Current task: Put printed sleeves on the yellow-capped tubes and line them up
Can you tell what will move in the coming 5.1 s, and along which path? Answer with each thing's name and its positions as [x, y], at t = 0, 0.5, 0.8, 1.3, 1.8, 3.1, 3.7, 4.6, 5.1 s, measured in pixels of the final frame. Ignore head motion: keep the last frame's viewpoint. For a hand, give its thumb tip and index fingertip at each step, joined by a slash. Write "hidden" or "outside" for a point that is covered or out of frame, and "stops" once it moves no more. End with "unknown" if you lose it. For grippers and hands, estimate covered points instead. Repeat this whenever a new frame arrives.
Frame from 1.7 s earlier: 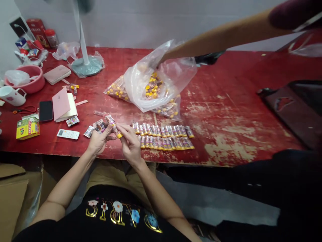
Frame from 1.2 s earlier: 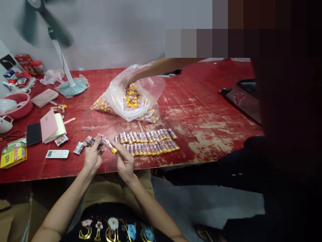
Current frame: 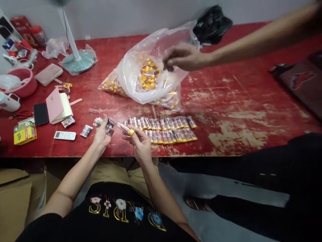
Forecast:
yellow-capped tube: [126, 128] [156, 132] [154, 136] [175, 138] [175, 131] [159, 127] [186, 119] [207, 102] [158, 137]
stack of printed sleeves: [105, 125] [114, 129] [107, 136] [117, 130] [120, 132] [118, 131] [121, 131] [124, 127] [130, 126]
left hand: [110, 113]/[108, 121] [118, 124]/[115, 127] [113, 132]/[111, 133] [120, 125]/[118, 127] [124, 127]/[122, 129] [122, 126]/[119, 128] [125, 126]/[122, 128] [133, 124]/[131, 123] [135, 119]/[134, 121]
right hand: [132, 132]/[130, 126] [160, 136]/[156, 132] [176, 138]/[169, 133] [180, 142]/[176, 137] [177, 134]/[174, 130] [164, 127]/[163, 124] [182, 120]/[180, 121] [221, 103]/[218, 106] [166, 140]/[163, 135]

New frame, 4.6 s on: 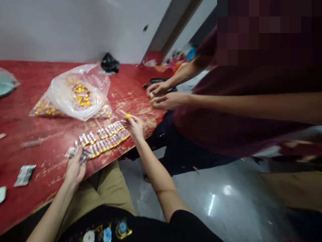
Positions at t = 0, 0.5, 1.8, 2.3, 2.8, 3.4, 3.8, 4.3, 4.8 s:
yellow-capped tube: [125, 115] [107, 151] [99, 163] [96, 154] [109, 126] [136, 105] [149, 98] [138, 116] [140, 131]
stack of printed sleeves: [76, 154] [81, 151] [79, 156] [71, 151] [50, 145] [73, 149] [72, 152] [79, 151] [90, 150]
left hand: [84, 147]/[82, 147] [84, 142]/[84, 145] [95, 156]/[90, 147] [84, 144]/[82, 145] [52, 135]/[50, 139] [80, 141]/[75, 142] [79, 144]/[73, 145] [88, 144]/[82, 145] [98, 144]/[91, 145]
right hand: [131, 115]/[130, 116] [113, 151]/[110, 148] [105, 167]/[102, 153] [101, 157]/[95, 150] [122, 123]/[117, 120] [140, 108]/[136, 102] [154, 101]/[157, 91] [146, 117]/[144, 111] [141, 130]/[139, 128]

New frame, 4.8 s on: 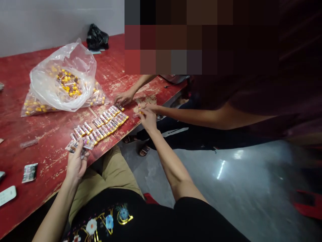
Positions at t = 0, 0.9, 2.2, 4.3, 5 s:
yellow-capped tube: [138, 114] [136, 119] [123, 128] [73, 149] [94, 147]
stack of printed sleeves: [80, 145] [82, 146] [88, 140] [59, 153] [75, 148]
left hand: [85, 139]/[81, 139] [88, 140]/[85, 141] [92, 134]/[89, 136] [71, 144]/[69, 147] [87, 138]/[88, 142]
right hand: [138, 113]/[136, 111] [137, 121]/[137, 118] [130, 125]/[130, 123] [78, 157]/[67, 147] [100, 151]/[97, 134]

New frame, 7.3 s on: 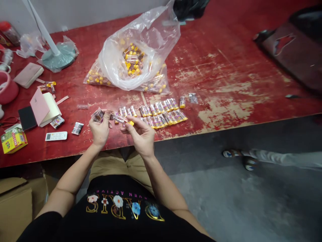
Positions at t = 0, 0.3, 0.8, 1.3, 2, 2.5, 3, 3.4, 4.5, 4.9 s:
yellow-capped tube: [125, 121] [125, 125] [124, 123] [57, 91] [51, 77] [51, 77] [51, 77] [51, 77] [48, 85] [52, 78]
stack of printed sleeves: [99, 116] [97, 118] [75, 117] [32, 119] [27, 81] [33, 92] hidden hidden hidden hidden
single printed sleeve: [116, 118] [115, 121] [96, 116] [54, 110] [43, 84] [55, 92] [71, 94] stops
left hand: [111, 109]/[110, 114] [109, 112]/[108, 116] [88, 110]/[87, 113] [38, 109]/[40, 111] [35, 79]/[33, 80] [46, 90]/[44, 88] unknown
right hand: [126, 124]/[126, 117] [127, 128]/[126, 121] [130, 125]/[126, 122] [62, 90]/[64, 88] [93, 120]/[95, 112] [87, 122]/[86, 114] [137, 143]/[138, 137] [90, 113]/[88, 105] [51, 89]/[52, 87] [48, 98]/[49, 93]

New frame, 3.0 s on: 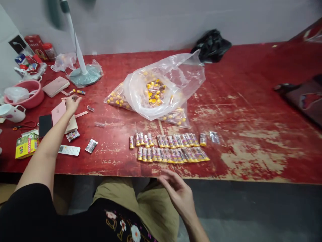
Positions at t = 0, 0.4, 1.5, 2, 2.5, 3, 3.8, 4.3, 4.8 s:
yellow-capped tube: [80, 92] [80, 92] [71, 97] [78, 92] [88, 84] hidden hidden hidden hidden
yellow-capped tube: [72, 92] [72, 92] [72, 92] [72, 92] [72, 92] [72, 92] [89, 85] hidden hidden
yellow-capped tube: [65, 99] [65, 99] [65, 99] [62, 99] [80, 79] hidden hidden hidden hidden
right hand: [158, 177]/[159, 169] [112, 134]/[110, 125] [72, 100]/[73, 98] [67, 107]/[69, 103] [94, 91]/[90, 83] [89, 99]/[88, 96] [98, 87]/[98, 82] [93, 108]/[92, 105] [158, 85]/[160, 76]

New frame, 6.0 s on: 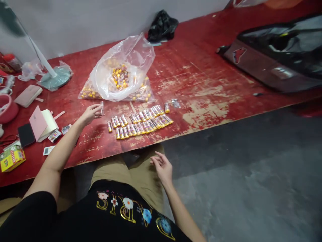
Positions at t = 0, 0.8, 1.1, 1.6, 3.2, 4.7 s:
clear capless tube: [102, 108] [89, 124] [101, 133] [111, 137] hidden hidden
left hand: [100, 107]/[100, 109] [89, 123]/[88, 122] [100, 128]/[100, 127] [110, 131]/[109, 131] [118, 155]/[116, 143] [212, 136]/[234, 121]
right hand: [152, 156]/[155, 153] [146, 142]/[147, 137] [142, 135]/[137, 144] [141, 137]/[121, 132] [121, 172]/[112, 162] [214, 126]/[190, 111]

